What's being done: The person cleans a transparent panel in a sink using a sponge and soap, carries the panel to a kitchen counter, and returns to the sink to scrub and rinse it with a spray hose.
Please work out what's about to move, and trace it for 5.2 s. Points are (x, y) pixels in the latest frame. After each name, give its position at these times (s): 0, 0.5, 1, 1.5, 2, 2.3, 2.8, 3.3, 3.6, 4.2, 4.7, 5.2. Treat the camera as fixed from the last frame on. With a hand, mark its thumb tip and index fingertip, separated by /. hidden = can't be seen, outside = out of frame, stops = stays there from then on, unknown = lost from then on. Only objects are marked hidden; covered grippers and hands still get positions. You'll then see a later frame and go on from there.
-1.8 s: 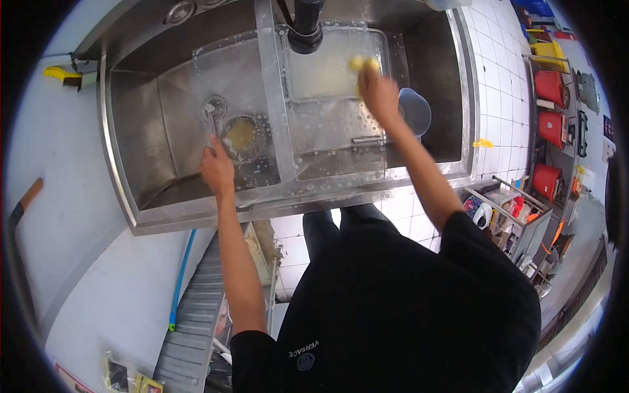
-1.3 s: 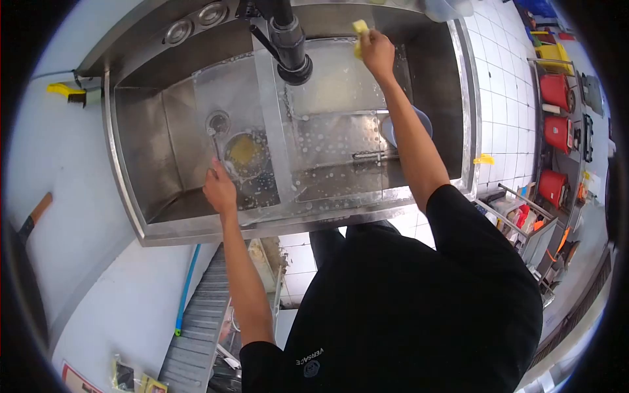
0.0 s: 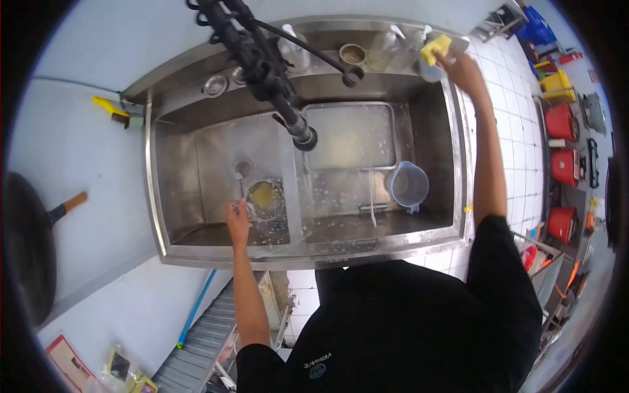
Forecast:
transparent glass panel with handle: (307, 181) (306, 180) (315, 182) (328, 171) (338, 173) (342, 176) (348, 172) (343, 174) (341, 170) (336, 165) (349, 164) (377, 163)
black spray hose nozzle: (295, 123) (295, 123) (295, 123) (295, 123) (295, 123) (302, 123) (321, 106) (321, 106) (327, 129) (334, 148) (340, 132) (313, 119)
left hand: (244, 200)/(243, 204) (241, 192)/(246, 193) (258, 188)/(262, 184) (297, 183)/(294, 172) (315, 174)/(309, 169) (329, 170)/(319, 167) (335, 168)/(326, 165) (330, 172)/(321, 168) (325, 156)/(318, 152) (315, 138)/(316, 131) (333, 147)/(329, 142) (381, 148)/(363, 149)
right hand: (433, 57)/(443, 56) (357, 130)/(370, 127) (368, 130)/(371, 146) (358, 132)/(362, 142) (289, 152)/(281, 113) (295, 133)/(291, 110) (307, 126)/(313, 106) (302, 117)/(316, 107) (308, 147)/(319, 131) (320, 168)/(327, 150) (320, 141)/(327, 123) (283, 142)/(295, 124)

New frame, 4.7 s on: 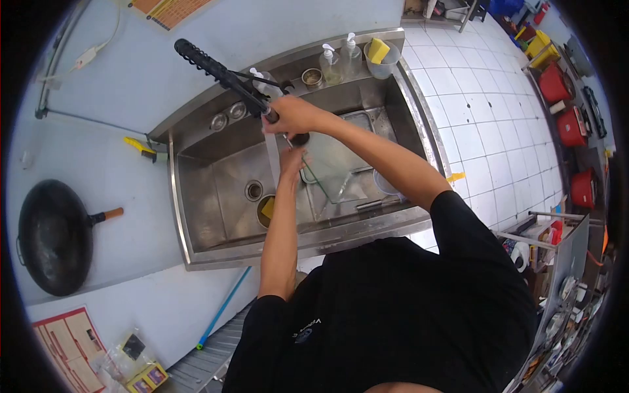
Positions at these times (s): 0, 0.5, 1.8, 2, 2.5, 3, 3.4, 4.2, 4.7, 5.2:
transparent glass panel with handle: (319, 159) (337, 151) (347, 147) (346, 150) (348, 151) (338, 147) (334, 143) (331, 140) (330, 142) (334, 149)
black spray hose nozzle: (287, 128) (265, 128) (260, 121) (256, 117) (273, 114) (291, 131) (305, 142) (313, 145) (313, 122) (278, 136)
left hand: (302, 147)/(301, 145) (336, 138)/(325, 144) (349, 126)/(336, 135) (346, 127)/(334, 135) (348, 130)/(336, 138) (337, 126)/(330, 133) (315, 119)/(320, 114) (317, 123)/(323, 128) (317, 123)/(320, 132) (327, 128)/(325, 136)
right hand: (264, 132)/(270, 122) (246, 139)/(255, 128) (249, 133)/(254, 120) (249, 129)/(254, 115) (256, 121)/(263, 108) (271, 138)/(282, 126) (283, 144)/(293, 134) (291, 148)/(301, 139) (294, 126)/(301, 117) (259, 144)/(268, 131)

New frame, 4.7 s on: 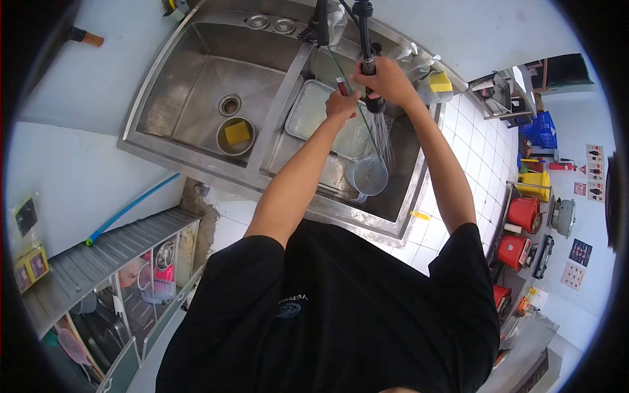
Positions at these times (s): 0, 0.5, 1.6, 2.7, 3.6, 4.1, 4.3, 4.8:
transparent glass panel with handle: (354, 113) (352, 122) (329, 136) (314, 140) (320, 137) (329, 137) (348, 136) (358, 132)
black spray hose nozzle: (372, 88) (339, 73) (350, 37) (337, 71) (332, 87) (340, 61) (345, 75) (348, 74)
left hand: (359, 91)/(351, 100) (365, 101)/(352, 106) (330, 122)/(331, 118) (304, 117)/(302, 106) (304, 98)/(304, 98) (333, 110)/(328, 112) (359, 117)/(352, 118) (370, 108)/(359, 107)
right hand: (355, 77)/(365, 76) (315, 64)/(330, 62) (330, 36)/(340, 21) (323, 56)/(329, 57) (319, 71)/(326, 68) (318, 47)/(329, 39) (319, 63)/(327, 59) (324, 63)/(338, 62)

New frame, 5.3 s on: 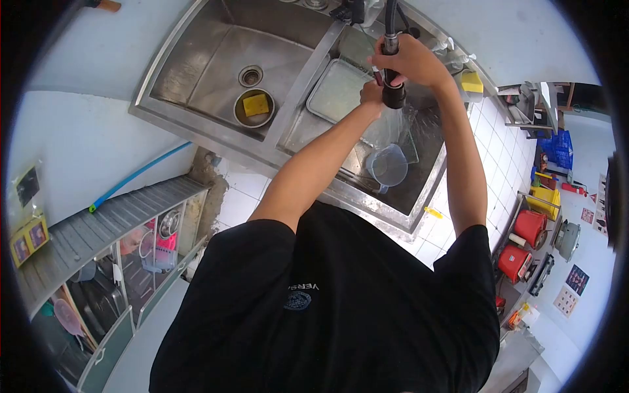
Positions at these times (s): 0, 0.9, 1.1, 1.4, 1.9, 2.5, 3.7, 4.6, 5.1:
transparent glass panel with handle: (378, 108) (386, 124) (387, 124) (384, 119) (381, 114) (380, 128) (416, 150) (492, 200) (491, 302)
black spray hose nozzle: (392, 79) (377, 54) (371, 64) (385, 66) (388, 75) (364, 49) (359, 44) stops
left hand: (398, 84)/(389, 90) (404, 110)/(395, 114) (407, 107)/(394, 112) (407, 105)/(394, 107) (403, 94)/(389, 96) (393, 114)/(384, 119) (448, 158)/(437, 165) (425, 158)/(420, 169) (455, 220)/(434, 235)
right hand: (370, 58)/(382, 58) (354, 38)/(371, 38) (351, 42)/(369, 45) (359, 50)/(377, 52) (365, 55)/(379, 58) (357, 43)/(373, 30) (433, 176)/(452, 161) (528, 288)/(546, 274) (488, 380)/(498, 385)

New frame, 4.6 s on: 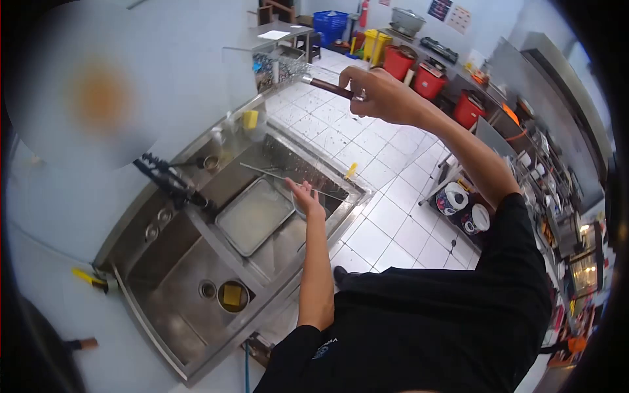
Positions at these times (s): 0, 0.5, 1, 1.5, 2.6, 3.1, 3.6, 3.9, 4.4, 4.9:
transparent glass panel with handle: (310, 133) (402, 124) (463, 140) (473, 136) (493, 137) (483, 126) (482, 125) (483, 129) (486, 136) (485, 143)
transparent glass panel with handle: hidden hidden (485, 149) (485, 149) (485, 149) (489, 159) (486, 151) (487, 146) (494, 138) (500, 127)
left hand: (287, 178)/(300, 182) (340, 157)/(354, 176) (408, 118)/(404, 136) (446, 114)/(441, 118) (503, 151)/(503, 153) (510, 161)/(512, 162) (507, 153)/(507, 155) (509, 149)/(509, 148) (514, 135)/(516, 133) (513, 113)/(516, 111)
right hand: (353, 104)/(343, 88) (464, 113)/(468, 99) (492, 136)/(494, 138) (497, 148)/(497, 150) (502, 131)/(502, 135) (486, 105)/(486, 109) (484, 109)/(484, 111) (486, 114)/(486, 117) (489, 122)/(489, 125) (484, 132)/(482, 136)

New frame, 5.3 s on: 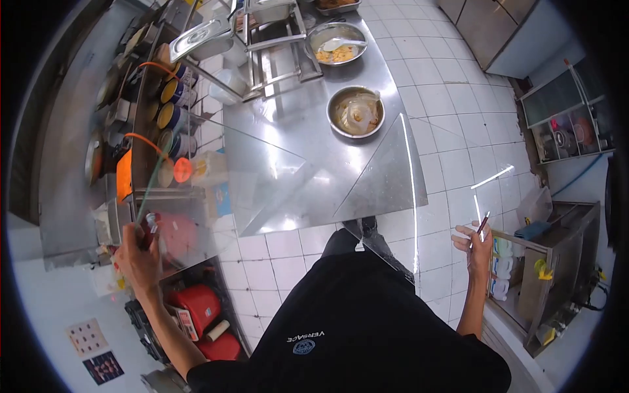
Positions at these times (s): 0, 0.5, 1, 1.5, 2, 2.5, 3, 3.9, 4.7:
transparent glass panel with handle: (425, 201) (409, 245) (344, 273) (306, 215) (293, 190) (299, 192) (301, 193) (305, 188) (374, 245)
transparent glass panel with handle: (218, 201) (203, 266) (181, 309) (185, 317) (191, 316) (194, 319) (191, 317) (201, 323) (335, 348)
left hand: (156, 229)/(140, 235) (145, 303)/(138, 315) (148, 350)/(144, 361) (151, 353)/(147, 364) (154, 348)/(150, 360) (154, 350)/(152, 361) (154, 353)/(150, 362) (167, 357)/(159, 367) outside
right hand: (472, 227)/(475, 220) (449, 268)/(456, 261) (391, 289)/(396, 281) (351, 218)/(353, 213) (342, 194)/(349, 194) (348, 208)/(354, 212) (337, 224)/(338, 230) (331, 221)/(334, 226) (399, 317)/(379, 301)

